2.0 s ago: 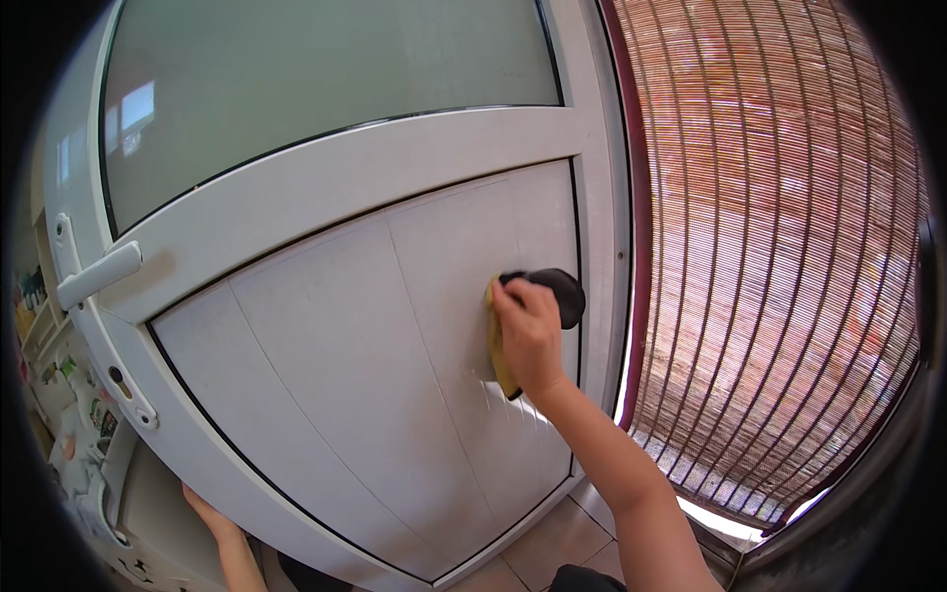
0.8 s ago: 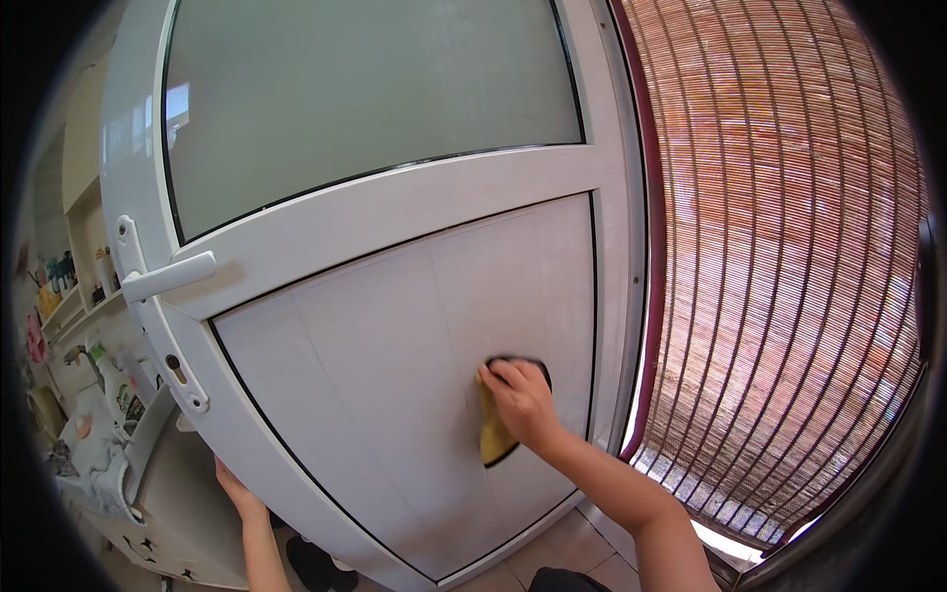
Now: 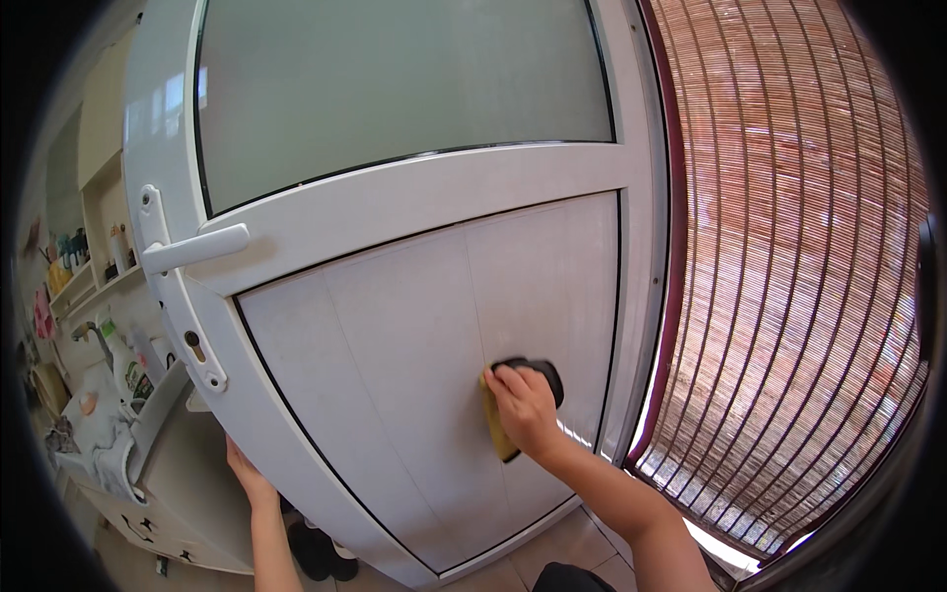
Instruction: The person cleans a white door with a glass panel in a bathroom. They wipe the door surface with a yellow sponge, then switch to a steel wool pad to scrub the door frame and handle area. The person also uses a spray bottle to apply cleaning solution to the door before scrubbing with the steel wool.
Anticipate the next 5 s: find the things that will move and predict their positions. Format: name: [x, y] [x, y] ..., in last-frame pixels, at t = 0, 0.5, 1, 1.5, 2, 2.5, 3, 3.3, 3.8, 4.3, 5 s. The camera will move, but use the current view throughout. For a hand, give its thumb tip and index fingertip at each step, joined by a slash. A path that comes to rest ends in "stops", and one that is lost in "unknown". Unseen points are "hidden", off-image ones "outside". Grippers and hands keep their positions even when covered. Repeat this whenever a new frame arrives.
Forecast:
yellow and black cleaning cloth: [516, 400] [511, 405] [487, 409] [483, 411] [481, 408] [478, 420] [462, 462] [425, 412] [426, 402] [325, 370] [334, 430]
white door with frosted glass panel: [407, 160] [407, 159] [406, 160] [412, 163] [413, 162] [416, 162] [413, 161] [402, 165] [402, 168] [394, 165] [385, 169]
left hand: [236, 432]/[244, 416] [236, 428]/[245, 412] [239, 432]/[249, 415] [241, 427]/[255, 416] [241, 424]/[256, 415] [242, 423]/[259, 418] [242, 422]/[261, 419] [237, 423]/[255, 421] [238, 420]/[258, 417] [241, 416]/[265, 421] [243, 409]/[263, 414]
right hand: [494, 386]/[488, 369] [492, 384]/[488, 369] [471, 392]/[461, 377] [466, 396]/[456, 377] [465, 388]/[455, 369] [463, 402]/[450, 390] [445, 469]/[431, 457] [409, 403]/[397, 392] [412, 384]/[403, 371] [302, 346]/[286, 326] [337, 446]/[310, 433]

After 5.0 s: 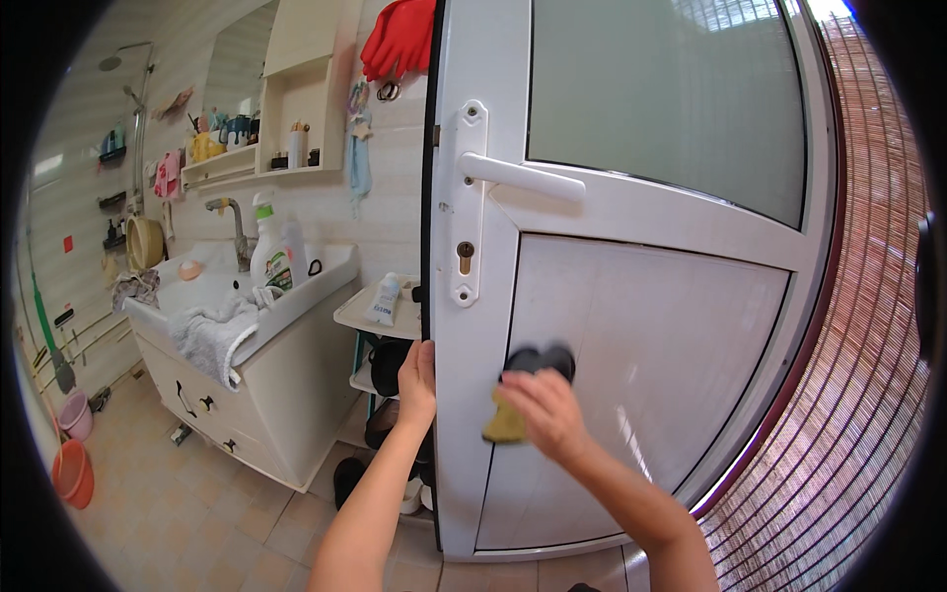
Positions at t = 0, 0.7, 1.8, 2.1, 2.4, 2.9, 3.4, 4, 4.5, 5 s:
yellow and black cleaning cloth: [525, 391] [469, 518] [442, 563] [485, 572] [535, 568] [468, 570] [624, 549] [621, 552] [484, 577] [548, 562]
white door with frosted glass panel: [651, 185] [621, 288] [550, 354] [536, 363] [530, 366] [522, 366] [543, 349] [550, 341] [552, 346] [551, 299]
left hand: [426, 340]/[438, 352] [428, 341]/[444, 353] [411, 343]/[423, 335] [397, 344]/[404, 334] [379, 335]/[380, 325] [329, 328]/[335, 317] [313, 335]/[314, 324] [286, 325]/[291, 318] [304, 336]/[306, 327] [347, 360]/[352, 349]
right hand: [516, 407]/[503, 386] [469, 527]/[438, 514] [447, 572]/[441, 565] [486, 582]/[480, 578] [545, 580]/[538, 575] [477, 582]/[471, 576] [610, 559]/[615, 544] [597, 554]/[607, 546] [474, 568]/[474, 570] [539, 559]/[547, 558]

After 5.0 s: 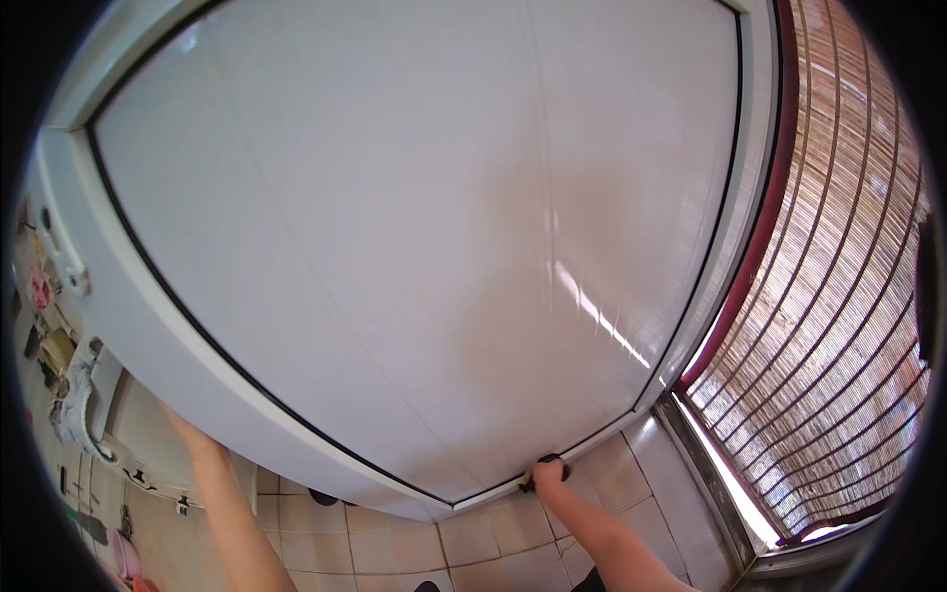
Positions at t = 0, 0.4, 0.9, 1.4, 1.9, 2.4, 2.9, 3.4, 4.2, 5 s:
yellow and black cleaning cloth: [543, 471] [499, 489] [489, 545] [691, 586] hidden hidden hidden hidden hidden hidden
white door with frosted glass panel: [400, 163] [411, 77] outside hidden hidden hidden hidden hidden hidden hidden
left hand: [164, 362]/[175, 343] [171, 385]/[177, 368] [205, 427]/[220, 416] outside unknown
right hand: [531, 471]/[540, 466] [496, 475]/[509, 468] [491, 520]/[500, 504] [738, 547]/[730, 546] unknown

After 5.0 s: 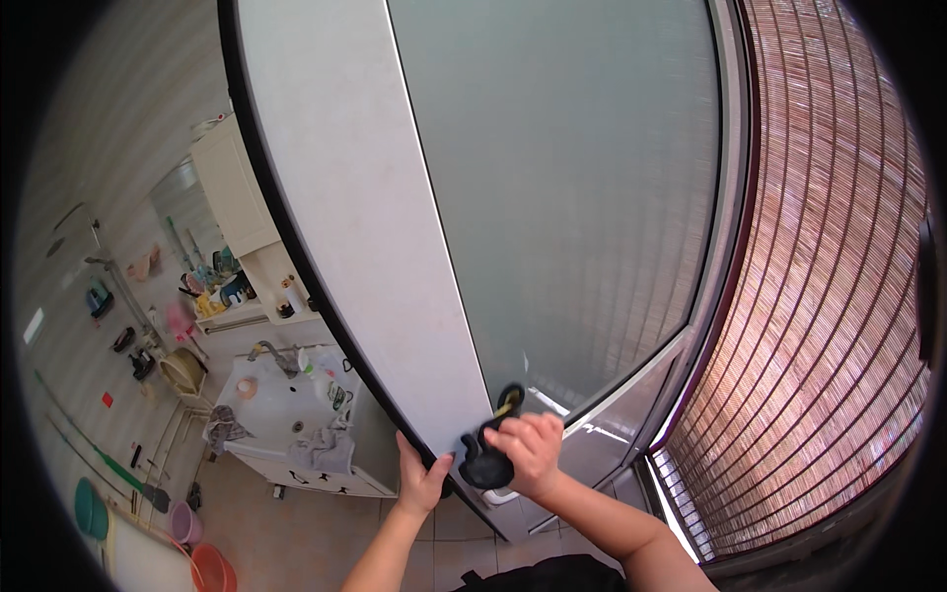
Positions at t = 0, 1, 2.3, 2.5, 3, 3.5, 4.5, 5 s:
yellow and black cleaning cloth: [490, 447] [528, 445] [471, 436] [391, 247] [455, 406] [418, 373] [337, 226] [294, 102]
white door with frosted glass panel: [555, 259] [555, 279] [561, 238] [560, 239] [578, 216] [595, 213] [607, 212] [597, 213]
left hand: [449, 452]/[414, 416] [452, 412]/[387, 392] [406, 418]/[400, 394] [407, 419]/[400, 396] [416, 408]/[408, 384] [420, 401]/[414, 377] [338, 221]/[311, 195] [304, 120]/[273, 98]
right hand: [494, 450]/[487, 436] [538, 452]/[528, 435] [482, 430]/[460, 421] [418, 257]/[393, 230] [464, 406]/[439, 397] [434, 372]/[401, 359] [444, 388]/[484, 329] [477, 441]/[489, 438]

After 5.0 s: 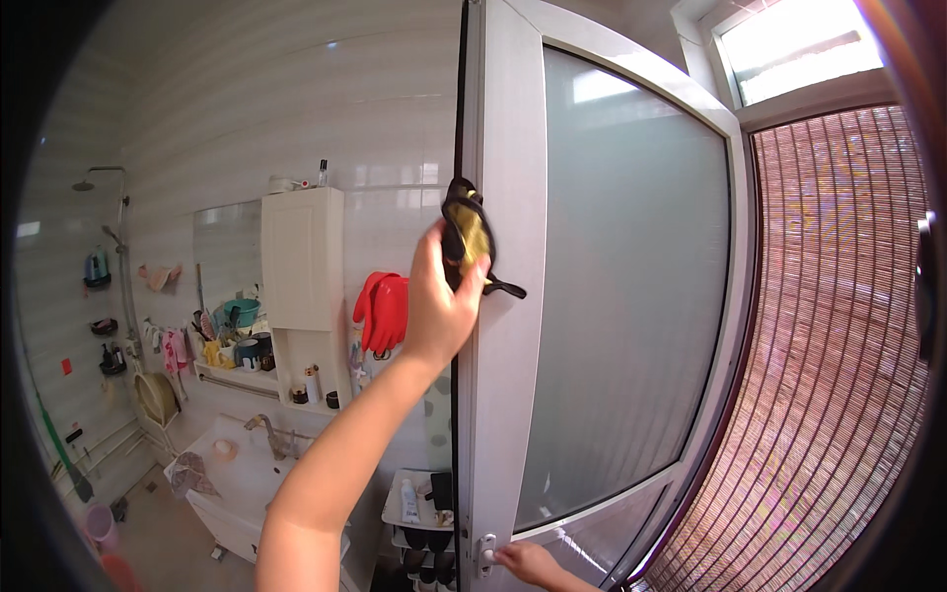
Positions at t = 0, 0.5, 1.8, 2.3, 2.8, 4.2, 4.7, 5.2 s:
yellow and black cleaning cloth: [468, 237] [459, 393] [456, 419] [462, 219] [470, 74] [498, 269] [473, 536] [437, 445]
white door with frosted glass panel: [618, 370] [618, 368] [615, 364] [614, 355] [605, 346] [629, 378] [631, 383] [619, 388]
left hand: [474, 257]/[445, 222] [448, 424]/[451, 385] [445, 434]/[446, 417] [447, 234]/[451, 210] [470, 91]/[469, 82] [508, 278]/[499, 240] [469, 534]/[469, 526] [428, 425]/[428, 404]
right hand: [494, 554]/[502, 553] [487, 551]/[499, 557] [486, 547]/[498, 551] [488, 552]/[497, 557] [495, 550]/[505, 559] [508, 574]/[516, 583] [509, 564]/[514, 569] [506, 561]/[514, 572]

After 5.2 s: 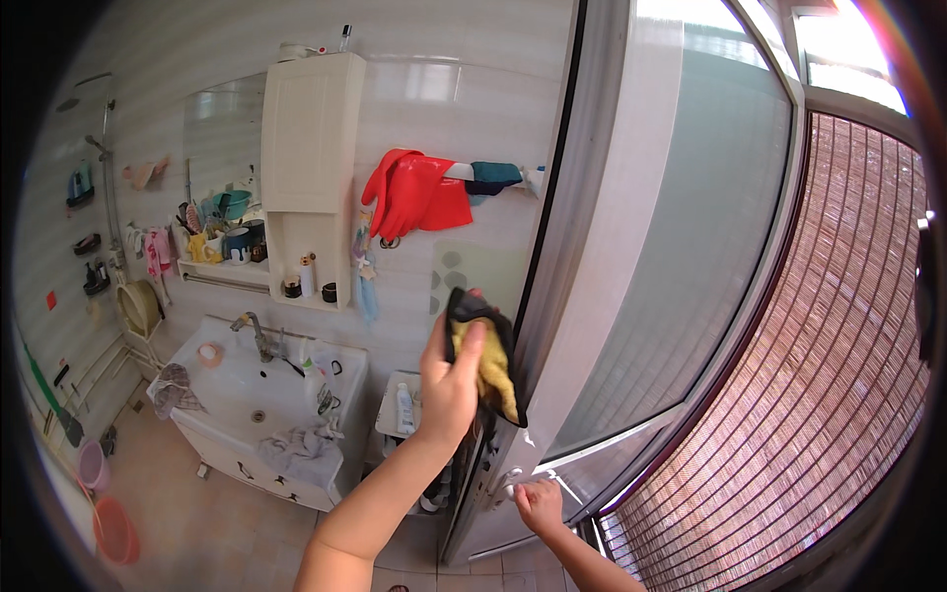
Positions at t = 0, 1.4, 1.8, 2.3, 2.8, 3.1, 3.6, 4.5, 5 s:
yellow and black cleaning cloth: [484, 355] [501, 353] [505, 384] [506, 378] [445, 479] [484, 518] [539, 508] [543, 462] [550, 459]
white door with frosted glass panel: [663, 314] [653, 291] [657, 296] [635, 303] [608, 328] [612, 347] [612, 347] [604, 340] [604, 328]
left hand: [476, 330]/[476, 303] [501, 344]/[492, 326] [506, 380]/[501, 359] [493, 377]/[499, 358] [440, 478]/[441, 471] [482, 519]/[483, 505] [459, 447]/[426, 399] [474, 433]/[449, 398] [464, 424]/[441, 391]
right hand: [516, 488]/[522, 501] [509, 474]/[515, 483] [509, 472]/[513, 482] [504, 467]/[511, 478] [513, 463]/[513, 458] [511, 524]/[495, 522] [542, 502]/[546, 495] [522, 466]/[523, 456] [547, 456]/[546, 443]

